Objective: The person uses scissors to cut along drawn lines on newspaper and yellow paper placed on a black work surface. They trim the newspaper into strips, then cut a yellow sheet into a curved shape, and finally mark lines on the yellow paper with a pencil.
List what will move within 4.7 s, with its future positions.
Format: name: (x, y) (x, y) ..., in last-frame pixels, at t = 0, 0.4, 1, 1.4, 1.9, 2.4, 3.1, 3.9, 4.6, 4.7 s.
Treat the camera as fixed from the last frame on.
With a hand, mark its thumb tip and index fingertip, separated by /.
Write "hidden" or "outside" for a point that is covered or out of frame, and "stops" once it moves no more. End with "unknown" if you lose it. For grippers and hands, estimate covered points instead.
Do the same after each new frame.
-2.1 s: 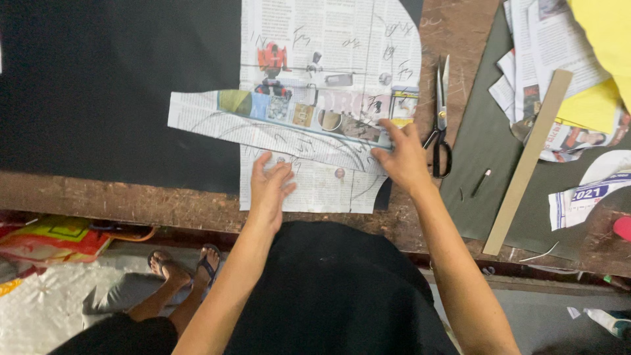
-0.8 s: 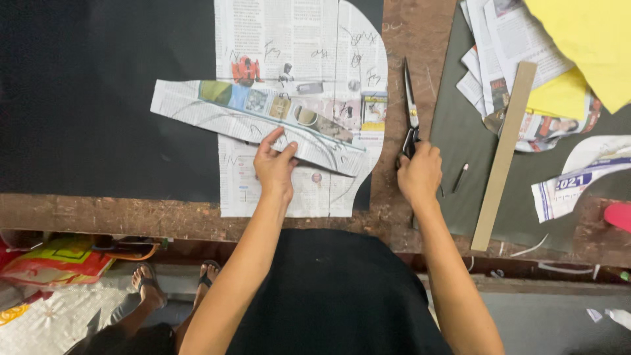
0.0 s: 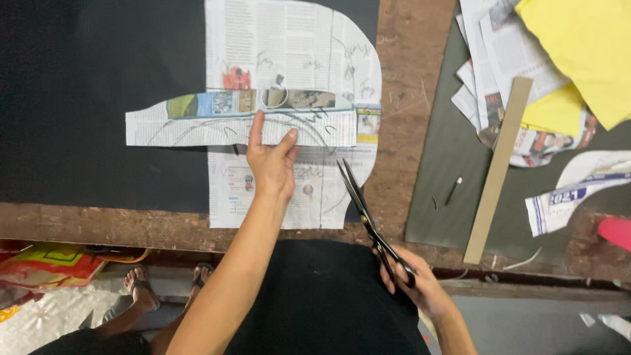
black tailor's scissors: (369, 223) (361, 223) (355, 214) (353, 211) (350, 211) (350, 216) (346, 216) (353, 214) (348, 208) (347, 206)
newspaper pattern strip with pencilled curves: (245, 128) (247, 133) (249, 133) (247, 130) (246, 126) (252, 126) (255, 130) (281, 131) (282, 133) (281, 126)
left hand: (295, 139)/(261, 114) (301, 147)/(268, 119) (305, 150)/(272, 119) (306, 151)/(273, 121) (306, 157)/(277, 120) (312, 171)/(289, 129) (296, 166)/(270, 123) (311, 181)/(298, 130) (306, 167)/(287, 129) (303, 161)/(285, 123)
right hand: (398, 268)/(375, 257) (381, 255)/(365, 240) (375, 249)/(361, 238) (374, 249)/(360, 238) (371, 251)/(359, 238) (372, 253)/(360, 235) (368, 250)/(357, 234) (374, 252)/(365, 238) (370, 248)/(362, 232) (368, 247)/(360, 230)

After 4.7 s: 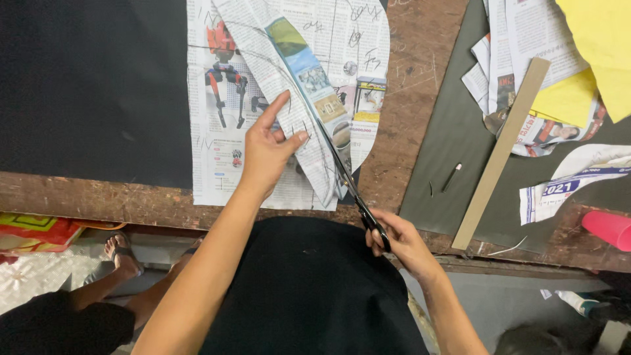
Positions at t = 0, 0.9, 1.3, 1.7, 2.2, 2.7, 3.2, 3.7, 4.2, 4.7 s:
black tailor's scissors: (352, 189) (354, 186) (354, 185) (353, 185) (357, 183) (362, 182) stops
newspaper pattern strip with pencilled curves: (286, 99) (305, 124) (306, 113) (304, 108) (317, 115) (325, 116) (328, 125) (332, 134) (326, 138) (324, 143)
left hand: (308, 140)/(290, 95) (321, 160)/(304, 108) (315, 120)/(292, 73) (318, 130)/(294, 77) (330, 141)/(310, 86) (335, 148)/(318, 92) (330, 117)/(304, 64) (337, 122)/(318, 64) (333, 135)/(317, 69) (329, 146)/(324, 79)

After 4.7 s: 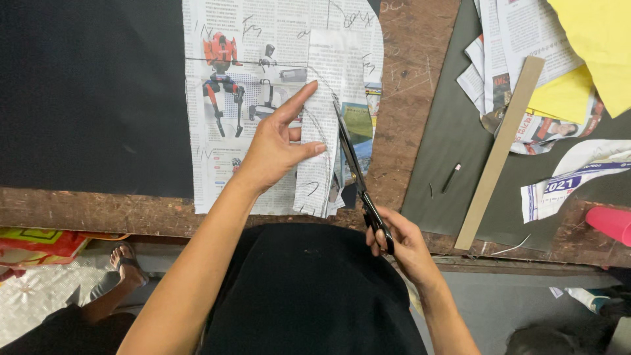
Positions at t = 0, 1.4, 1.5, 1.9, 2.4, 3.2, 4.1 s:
black tailor's scissors: (361, 185) (361, 184) (361, 183) (362, 178) (391, 143) (413, 142) (413, 142)
newspaper pattern strip with pencilled curves: (318, 148) (316, 161) (316, 162) (320, 165) (298, 133) (195, 91) (379, 160)
left hand: (324, 151)/(316, 85) (316, 164)/(324, 107) (316, 166)/(322, 111) (319, 169)/(328, 112) (296, 144)/(277, 73) (180, 44)/outside (300, 212)/(301, 188)
right hand: (374, 232)/(367, 209) (376, 228)/(367, 207) (374, 228)/(367, 206) (373, 220)/(365, 198) (392, 182)/(399, 164) (289, 173)/(286, 127) (462, 73)/(459, 68)

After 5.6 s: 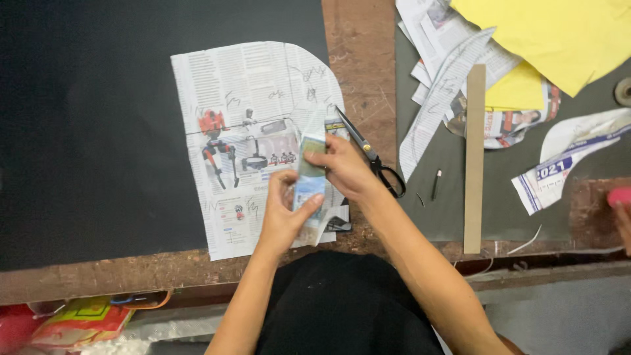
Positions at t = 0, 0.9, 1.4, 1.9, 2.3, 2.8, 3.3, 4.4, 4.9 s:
newspaper pattern strip with pencilled curves: (441, 99) (441, 99) (441, 99) (441, 99) (441, 99) (441, 99) (441, 99) (441, 99) (514, 78)
curved newspaper offcut with colour photos: (312, 177) (187, 162) (231, 188) (311, 148) (290, 118) (220, 122) (139, 114) (459, 174) (530, 161)
left hand: (319, 198)/(295, 171) (118, 147)/(81, 145) (120, 209)/(53, 231) (302, 197)/(311, 174) (263, 203)/(263, 182) (197, 212)/(195, 194) (85, 189)/(73, 162) (410, 221)/(428, 204) (452, 142)/(451, 117)
right hand: (308, 153)/(302, 141) (305, 217)/(303, 215) (321, 185)/(318, 180) (343, 128)/(342, 123) (343, 11)/(344, 1) (239, 4)/(241, 4) (178, 33)/(175, 31) (597, 151)/(600, 143) outside

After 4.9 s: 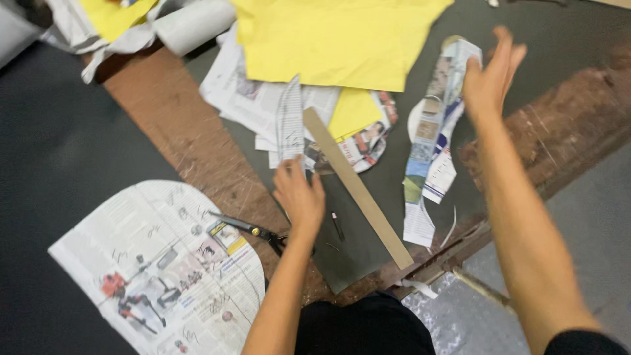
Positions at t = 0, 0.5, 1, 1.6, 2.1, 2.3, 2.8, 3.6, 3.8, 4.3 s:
black tailor's scissors: (258, 233) (258, 233) (258, 233) (252, 237) (270, 231) (255, 256) (278, 285) (280, 273) (286, 271) outside
newspaper pattern strip with pencilled curves: (290, 138) (315, 202) (123, 346) outside outside outside stops
curved newspaper offcut with colour photos: (427, 133) (443, 122) stops
left hand: (319, 179)/(303, 161) (326, 192)/(315, 180) (202, 342)/(205, 328) outside unknown
right hand: (474, 66)/(497, 35) (322, 167)/(317, 160) (186, 235)/(178, 226) (275, 262)/(275, 241) (290, 261)/(296, 248) (271, 283)/(278, 275) (284, 309)/(286, 299) (294, 291)/(293, 283) (303, 295)/(302, 288) outside

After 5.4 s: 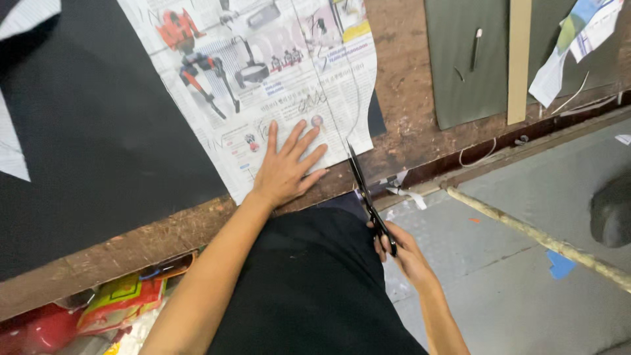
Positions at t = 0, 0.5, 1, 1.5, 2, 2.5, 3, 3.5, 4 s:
black tailor's scissors: (367, 197) (361, 199) (355, 187) (349, 174) (343, 158) (342, 151) (333, 115) (328, 106) (317, 82)
left hand: (323, 179)/(324, 155) (320, 180)/(322, 158) (307, 154)/(316, 133) (309, 101)/(298, 65) (305, 100)/(298, 68) (294, 79)/(286, 48) (292, 75)/(284, 43) (291, 75)/(283, 42) (287, 72)/(278, 39)
right hand: (381, 247)/(369, 235) (374, 241)/(364, 230) (368, 229)/(359, 217) (359, 211)/(351, 201) (354, 196)/(345, 186) (349, 182)/(343, 173) (345, 162)/(339, 154) (336, 145)/(334, 138) (327, 123)/(322, 119)

